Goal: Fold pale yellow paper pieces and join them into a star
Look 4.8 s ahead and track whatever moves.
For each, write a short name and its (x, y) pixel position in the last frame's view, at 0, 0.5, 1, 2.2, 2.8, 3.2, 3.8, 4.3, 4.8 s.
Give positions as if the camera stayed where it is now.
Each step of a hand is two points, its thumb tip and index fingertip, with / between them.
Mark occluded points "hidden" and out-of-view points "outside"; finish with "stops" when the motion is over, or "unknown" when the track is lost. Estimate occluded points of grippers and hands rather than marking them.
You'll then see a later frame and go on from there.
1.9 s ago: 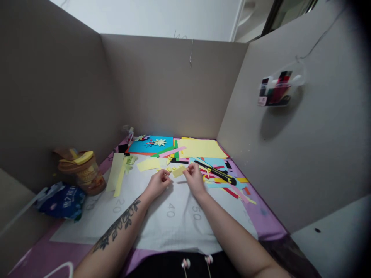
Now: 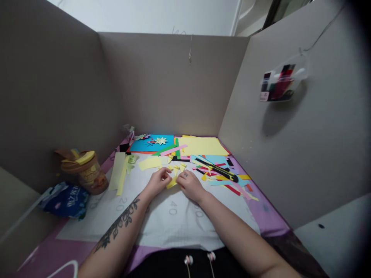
left hand: (170, 178)/(171, 174) (165, 188)/(170, 182) (168, 196)/(176, 196) (170, 196)/(175, 194) (170, 197)/(174, 197) (172, 198)/(176, 198) (165, 190)/(173, 189) (171, 185)/(171, 188) (169, 185)/(169, 187)
right hand: (178, 182)/(175, 185) (179, 189)/(176, 193) (181, 187)/(178, 190) (178, 183)/(178, 185) (177, 182)/(177, 185) (178, 182)/(178, 181) (180, 190)/(175, 193) (178, 195)/(173, 194) (180, 194)/(172, 193)

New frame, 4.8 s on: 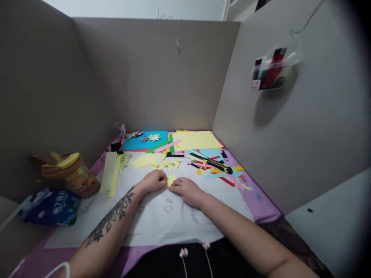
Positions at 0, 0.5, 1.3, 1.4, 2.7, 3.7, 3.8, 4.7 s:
left hand: (164, 182)/(164, 185) (165, 182)/(164, 185) (160, 176)/(161, 175) (161, 177)/(162, 176) (166, 176)/(167, 174) (168, 195)/(174, 196) (167, 195)/(174, 196) unknown
right hand: (175, 191)/(168, 191) (174, 192)/(168, 190) (165, 193)/(162, 185) (168, 190)/(164, 185) (168, 184)/(166, 177) (175, 183)/(175, 186) (176, 181)/(176, 185) (175, 179)/(175, 181)

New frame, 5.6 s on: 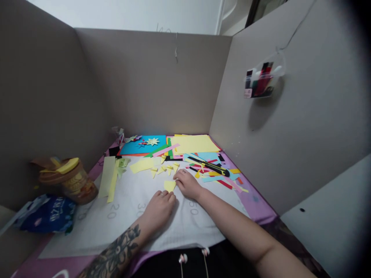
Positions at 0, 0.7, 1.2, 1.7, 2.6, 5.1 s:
left hand: (170, 204)/(174, 201) (161, 196)/(168, 195) (163, 191)/(170, 189) (168, 188)/(168, 190) (167, 186)/(168, 188) (165, 183)/(167, 175)
right hand: (178, 182)/(173, 180) (179, 192)/(172, 194) (178, 192)/(172, 194) (178, 195)/(174, 198) (178, 194)/(170, 197) (180, 197)/(172, 198)

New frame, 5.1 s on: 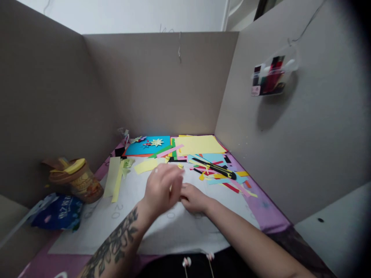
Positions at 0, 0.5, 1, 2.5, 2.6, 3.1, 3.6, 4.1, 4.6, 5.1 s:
small pale yellow paper piece: hidden (174, 183) (176, 179) (171, 183) (171, 182) (173, 180) (175, 175) (177, 180) (176, 186) (177, 184)
left hand: (168, 186)/(170, 178) (171, 185)/(171, 186) (176, 184)/(172, 179) (177, 184)/(178, 183) (175, 183)/(175, 183) (179, 184)/(176, 174) (168, 176)/(164, 169) (176, 181)/(174, 180) (171, 184)/(175, 187) (173, 183)/(176, 184)
right hand: (183, 200)/(175, 201) (183, 198)/(175, 196) (181, 184)/(182, 187) (180, 185)/(179, 189) (180, 185)/(180, 189) (181, 182)/(182, 186) (184, 180)/(186, 183) (183, 181)/(182, 184) (183, 188)/(181, 185) (184, 186)/(182, 187)

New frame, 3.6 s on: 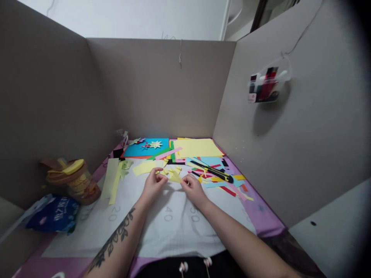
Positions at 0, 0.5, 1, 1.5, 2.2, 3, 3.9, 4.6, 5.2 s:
small pale yellow paper piece: (173, 177) (175, 182) (174, 187) (175, 185) (174, 183) (171, 181) (176, 184) stops
left hand: (167, 177)/(162, 170) (174, 183)/(172, 182) (169, 185)/(173, 188) (171, 185)/(174, 186) (177, 187)/(175, 181) (175, 184)/(171, 179) (175, 184)/(175, 184) (173, 184)/(175, 182) (176, 185)/(174, 177)
right hand: (182, 182)/(184, 185) (182, 183)/(180, 186) (181, 189)/(179, 186) (182, 188)/(180, 188) (180, 185)/(183, 182) (180, 185)/(176, 186) (179, 184)/(179, 184) (181, 185)/(180, 182) (178, 185)/(179, 179)

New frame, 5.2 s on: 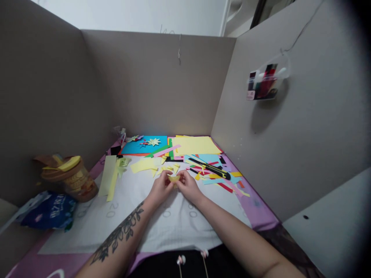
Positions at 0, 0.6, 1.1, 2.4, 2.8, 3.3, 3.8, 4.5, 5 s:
left hand: (174, 182)/(172, 175) (173, 178)/(174, 178) (176, 183)/(175, 180) (174, 180)/(172, 182) (174, 179)/(173, 179) (174, 180)/(174, 182) (173, 180)/(173, 183) (174, 182)/(173, 186) (173, 184)/(172, 188)
right hand: (177, 182)/(178, 176) (180, 181)/(179, 179) (181, 182)/(176, 182) (177, 179)/(181, 173) (178, 179)/(182, 173) (177, 180)/(180, 175) (179, 179)/(184, 174) (178, 180)/(182, 175) (183, 174)/(189, 168)

